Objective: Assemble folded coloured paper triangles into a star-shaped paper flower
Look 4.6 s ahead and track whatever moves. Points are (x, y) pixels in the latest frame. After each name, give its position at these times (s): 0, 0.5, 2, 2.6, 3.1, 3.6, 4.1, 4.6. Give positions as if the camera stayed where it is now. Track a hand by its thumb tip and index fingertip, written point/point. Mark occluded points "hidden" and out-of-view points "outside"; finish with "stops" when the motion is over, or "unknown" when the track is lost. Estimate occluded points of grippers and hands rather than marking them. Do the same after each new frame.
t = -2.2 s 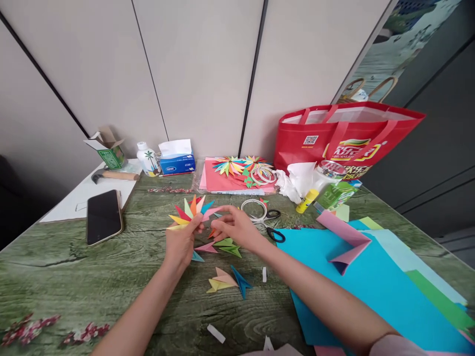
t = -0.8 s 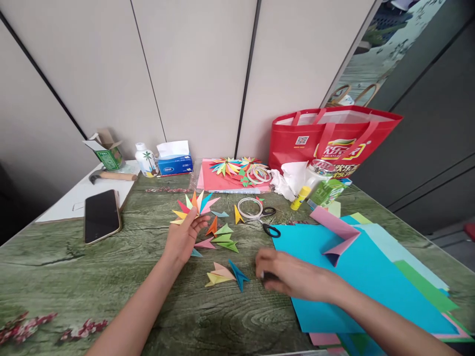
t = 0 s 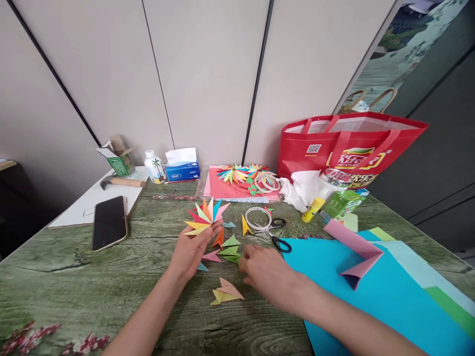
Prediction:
multicoloured paper flower: (206, 217) (206, 214) (212, 221) (201, 225) stops
white tape roll: (258, 219) (258, 219) (235, 238) (241, 233) (242, 241) (217, 217) (187, 208) (194, 207)
black-handled scissors: (274, 232) (274, 232) (274, 232) (274, 232) (274, 232) (274, 232) (281, 233) (279, 203)
left hand: (215, 229)/(214, 220) (211, 222)/(211, 225) (212, 223)/(219, 228) (204, 231)/(207, 228) (239, 253)/(244, 241) (218, 231)/(220, 220) (191, 213)/(191, 210) (193, 213)/(197, 212)
right hand: (251, 280)/(248, 275) (226, 281)/(228, 272) (239, 233)/(240, 230) (245, 224)/(245, 222) (245, 225)/(243, 223) (278, 229)/(268, 218) (285, 236)/(271, 227) (271, 210)/(266, 204)

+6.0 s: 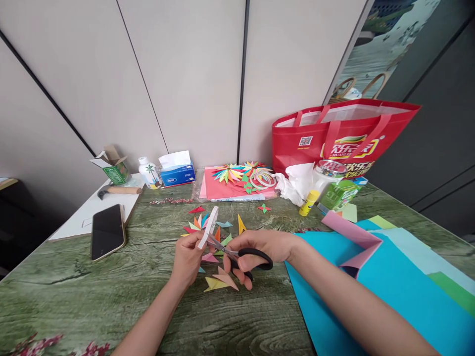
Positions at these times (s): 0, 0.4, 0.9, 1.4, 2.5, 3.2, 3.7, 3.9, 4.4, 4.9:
white tape roll: (210, 226) (215, 230) (219, 234) (213, 229) (226, 239) (238, 207) (241, 206) (238, 209) (226, 227) (212, 229)
black-handled scissors: (237, 258) (238, 254) (240, 262) (257, 258) (247, 225) (252, 217) (255, 214) (250, 215) (253, 236) (240, 249)
short white tape strip: hidden hidden hidden hidden (220, 267) (195, 263) (191, 254) (182, 255) (172, 239) (162, 239)
left hand: (210, 238)/(213, 248) (214, 243)/(215, 256) (216, 246)/(214, 261) (209, 240)/(212, 253) (229, 258)/(227, 267) (193, 265)/(229, 223) (185, 257)/(229, 226) (177, 255)/(227, 232) (166, 239)/(215, 222) (152, 236)/(210, 219)
right hand: (238, 268)/(232, 275) (233, 265)/(239, 272) (235, 288)/(233, 277) (251, 290)/(243, 267) (224, 237)/(235, 227) (235, 220)/(243, 218) (239, 216)/(245, 216) (236, 218)/(242, 217) (250, 244)/(242, 248) (238, 240)/(225, 268)

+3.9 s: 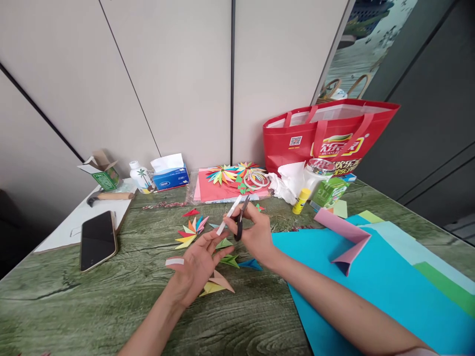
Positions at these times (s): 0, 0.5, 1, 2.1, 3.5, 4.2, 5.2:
white tape roll: (231, 212) (218, 230) (205, 232) (197, 226) (267, 212) (262, 224) (262, 224)
black-handled scissors: (240, 218) (242, 239) (229, 253) (232, 256) (264, 207) (269, 224) hidden
short white tape strip: (174, 261) (164, 245) (153, 246) (179, 271) (159, 231) (177, 234) (168, 274)
short white tape strip: hidden hidden hidden (193, 223) (196, 211) (215, 226) (227, 192)
left hand: (169, 261)/(220, 234) (157, 245)/(209, 225) (143, 244)/(203, 222) (197, 256)/(197, 259) (156, 228)/(196, 219) (176, 232)/(209, 238) (179, 268)/(214, 246)
right hand: (229, 221)/(235, 219) (243, 246)/(236, 250) (230, 243)/(219, 272) (224, 255)/(232, 272) (264, 217)/(265, 208) (272, 218)/(269, 215) (235, 206)/(233, 199)

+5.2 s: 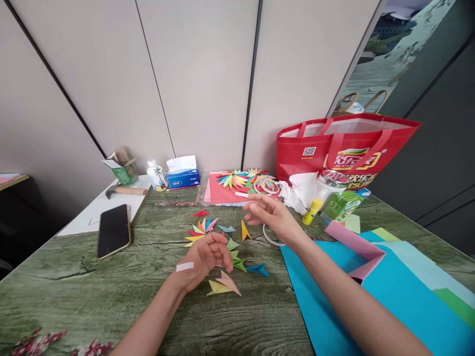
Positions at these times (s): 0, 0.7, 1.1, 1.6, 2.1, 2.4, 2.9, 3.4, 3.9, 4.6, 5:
multicoloured paper flower: (201, 230) (201, 230) (198, 231) (192, 233) (194, 232) (200, 236) (215, 241) stops
short white tape strip: (185, 266) (179, 226) (178, 225) (176, 224) hidden hidden hidden hidden hidden hidden hidden
short white tape strip: (241, 195) (191, 198) (188, 211) (181, 214) (193, 201) (207, 205) (230, 233) (229, 233) stops
left hand: (196, 261)/(227, 245) (180, 224)/(183, 225) (182, 227)/(182, 227) (178, 222)/(173, 228) (192, 221)/(195, 225) (208, 230)/(204, 228) (223, 240)/(217, 239) stops
right hand: (249, 209)/(246, 202) (208, 215)/(195, 203) (211, 233)/(191, 215) (206, 228)/(186, 217) (206, 224)/(195, 205) (220, 227)/(215, 213) (233, 229)/(236, 229) (233, 235)/(235, 232) (227, 233)/(233, 233) stops

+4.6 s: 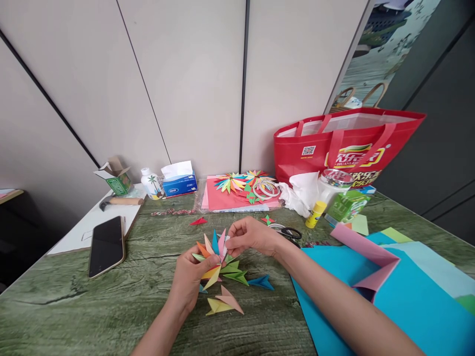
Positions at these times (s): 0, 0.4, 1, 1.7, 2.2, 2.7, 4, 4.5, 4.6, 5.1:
multicoloured paper flower: (212, 257) (211, 256) (211, 256) (209, 255) (210, 258) (220, 273) (231, 289) (229, 289) stops
short white tape strip: (225, 247) (224, 249) (222, 250) (222, 242) (223, 248) (230, 257) (238, 277) (236, 276) (236, 277) hidden
left hand: (221, 256)/(215, 255) (221, 256)/(215, 255) (220, 255)/(215, 251) (220, 253)/(212, 254) (219, 255)/(211, 257) (215, 275)/(224, 276) (227, 292)/(232, 287) (225, 295)/(231, 291) (225, 295)/(232, 292) (218, 295)/(233, 292)
right hand: (224, 247)/(230, 244) (223, 247)/(230, 244) (222, 246)/(231, 243) (220, 252)/(227, 243) (223, 242)/(229, 248) (234, 265)/(229, 258) (238, 273)/(238, 277) (235, 273)/(238, 280) (235, 273)/(237, 279) (232, 272)/(229, 277)

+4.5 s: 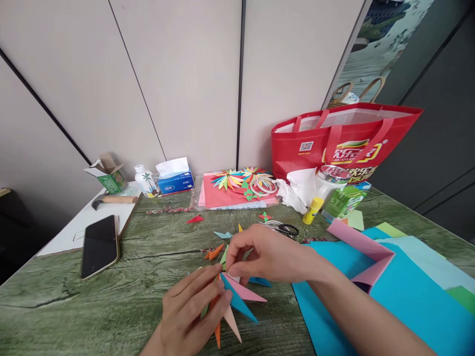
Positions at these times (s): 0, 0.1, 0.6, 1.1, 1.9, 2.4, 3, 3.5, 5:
multicoloured paper flower: (226, 292) (225, 292) (224, 290) (221, 290) (222, 296) (208, 282) (198, 257) (203, 257) (201, 254)
left hand: (222, 296)/(228, 292) (222, 296)/(229, 293) (214, 296)/(229, 293) (211, 299)/(226, 292) (213, 306)/(226, 302) (202, 287)/(207, 279) (206, 253)/(201, 252) (209, 247)/(205, 250) (197, 237)/(203, 245)
right hand: (232, 274)/(235, 280) (232, 273)/(233, 279) (228, 273)/(226, 277) (224, 274)/(220, 278) (219, 287)/(222, 281) (222, 272)/(213, 272) (213, 254)/(211, 254) (215, 252)/(215, 253) (222, 231)/(218, 232)

